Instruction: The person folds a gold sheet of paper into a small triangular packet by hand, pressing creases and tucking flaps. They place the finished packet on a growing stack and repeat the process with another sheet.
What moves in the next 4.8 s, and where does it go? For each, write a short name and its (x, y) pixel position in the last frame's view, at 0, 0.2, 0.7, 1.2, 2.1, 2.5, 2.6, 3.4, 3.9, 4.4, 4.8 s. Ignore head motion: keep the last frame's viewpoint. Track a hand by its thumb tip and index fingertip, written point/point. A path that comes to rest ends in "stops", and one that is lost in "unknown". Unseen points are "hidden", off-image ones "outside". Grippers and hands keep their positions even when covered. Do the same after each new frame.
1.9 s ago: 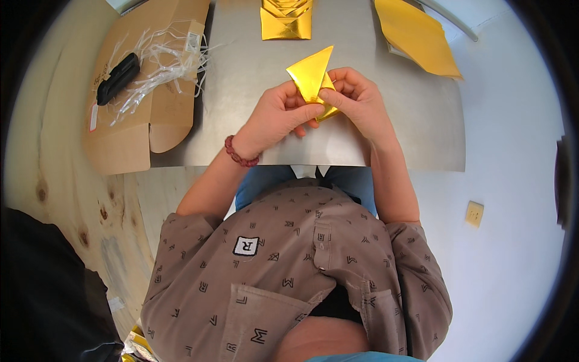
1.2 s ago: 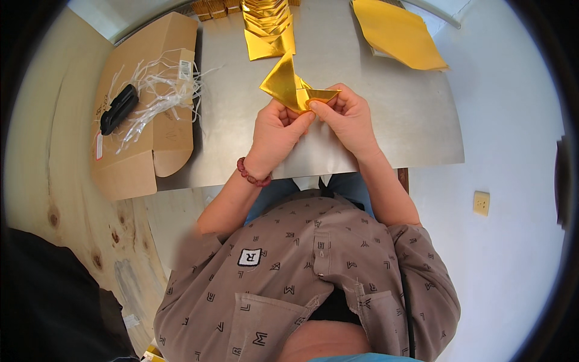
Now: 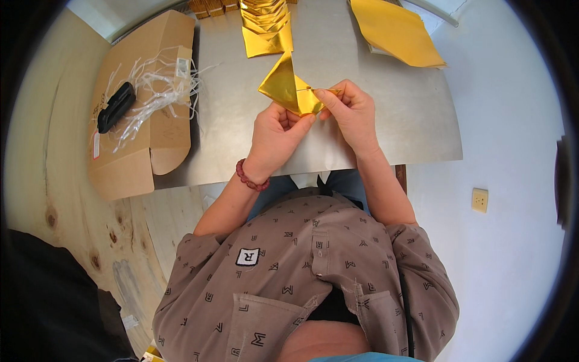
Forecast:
folded gold paper packet: (293, 92) (296, 95) (304, 105) (293, 107) (293, 96) (288, 100) (289, 101) (288, 112) (282, 118) stops
left hand: (311, 118)/(307, 109) (311, 124)/(306, 115) (282, 123)/(308, 127) (266, 93)/(297, 90) (296, 109)/(305, 103) (307, 122)/(310, 110) (310, 126)/(312, 113) (316, 136)/(318, 134) (309, 144)/(313, 136) (307, 141)/(312, 131) (313, 133)/(317, 126)
right hand: (317, 92)/(322, 99) (338, 81)/(339, 92) (330, 89)/(311, 92) (323, 95)/(315, 99) (318, 99)/(321, 104) (312, 109)/(326, 116) (312, 109)/(325, 116) (314, 106)/(327, 120) (360, 72)/(368, 91) (319, 117)/(321, 117) (318, 116)/(325, 123)

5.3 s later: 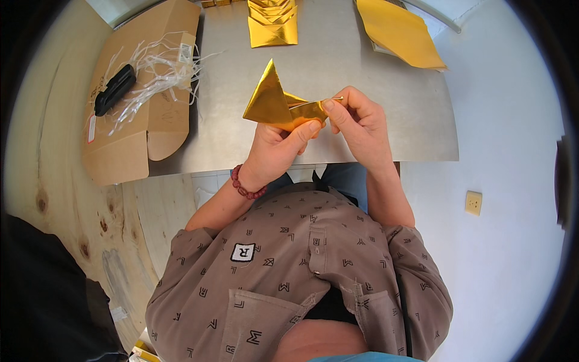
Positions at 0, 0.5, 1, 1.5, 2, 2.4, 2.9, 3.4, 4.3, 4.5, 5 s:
folded gold paper packet: (284, 106) (283, 110) (277, 104) (268, 93) (277, 37) (276, 33) (274, 30) stops
gold foil sheet with white back: (399, 33) (399, 33) (399, 33) (399, 33) (399, 33) (399, 33) (399, 33) (399, 33) (404, 29) (392, 36) (363, 88)
left hand: (314, 126)/(320, 123) (314, 129)/(319, 128) (310, 123)/(313, 119) (303, 110)/(304, 107) (259, 50)/(241, 44) (260, 42)/(251, 41) (260, 39)/(246, 36) (255, 38)/(241, 36) (242, 34)/(233, 31) (253, 32)/(241, 21) (298, 78)/(295, 71)
right hand: (326, 103)/(326, 113) (329, 101)/(331, 111) (317, 105)/(323, 113) (314, 93)/(309, 94) (297, 34)/(297, 36) (293, 38)/(297, 29) (297, 36)/(301, 25) (374, 64)/(375, 52) (403, 53)/(405, 50) (404, 58)/(407, 53) (414, 49)/(414, 34)

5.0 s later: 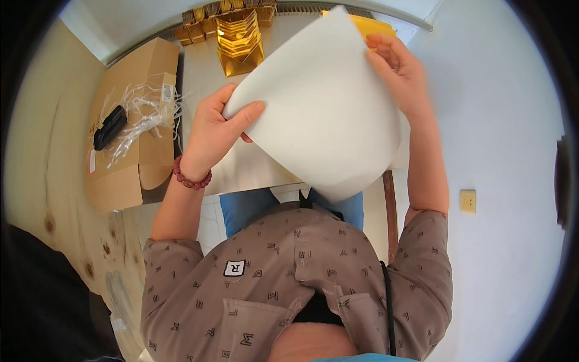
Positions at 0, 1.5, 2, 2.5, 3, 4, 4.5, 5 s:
gold foil sheet with white back: (321, 107) (281, 135) (286, 141) (284, 143) (291, 147) (296, 160) (296, 165) (297, 164)
left hand: (258, 107)/(257, 101) (300, 114)/(298, 94) (297, 117)/(294, 99) (299, 122)/(301, 112) (304, 117)/(305, 107) (320, 118)/(313, 114) (325, 111)/(325, 108) (325, 112)/(324, 108)
right hand: (368, 58)/(368, 43) (337, 148)/(336, 142) (332, 132)/(333, 129) (337, 126)/(339, 120) (338, 115)/(339, 105) (343, 108)/(343, 106) (342, 113)/(342, 112) (341, 114)/(341, 112)

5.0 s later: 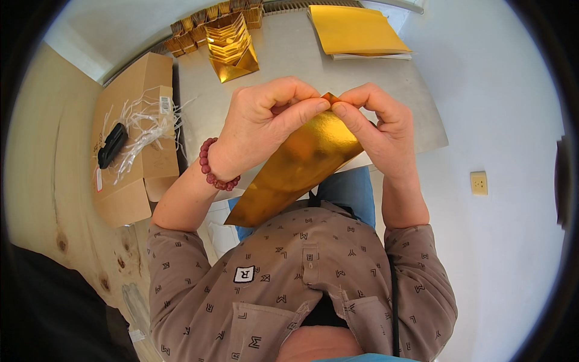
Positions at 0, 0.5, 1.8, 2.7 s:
gold foil sheet with white back: (297, 163) (297, 164) (304, 145) (315, 142)
left hand: (320, 107)/(318, 103) (322, 103)/(323, 98) (291, 67)/(285, 68) (298, 71)/(292, 72)
right hand: (337, 108)/(336, 106) (336, 107)/(337, 106) (355, 89)/(361, 92) (378, 81)/(369, 96)

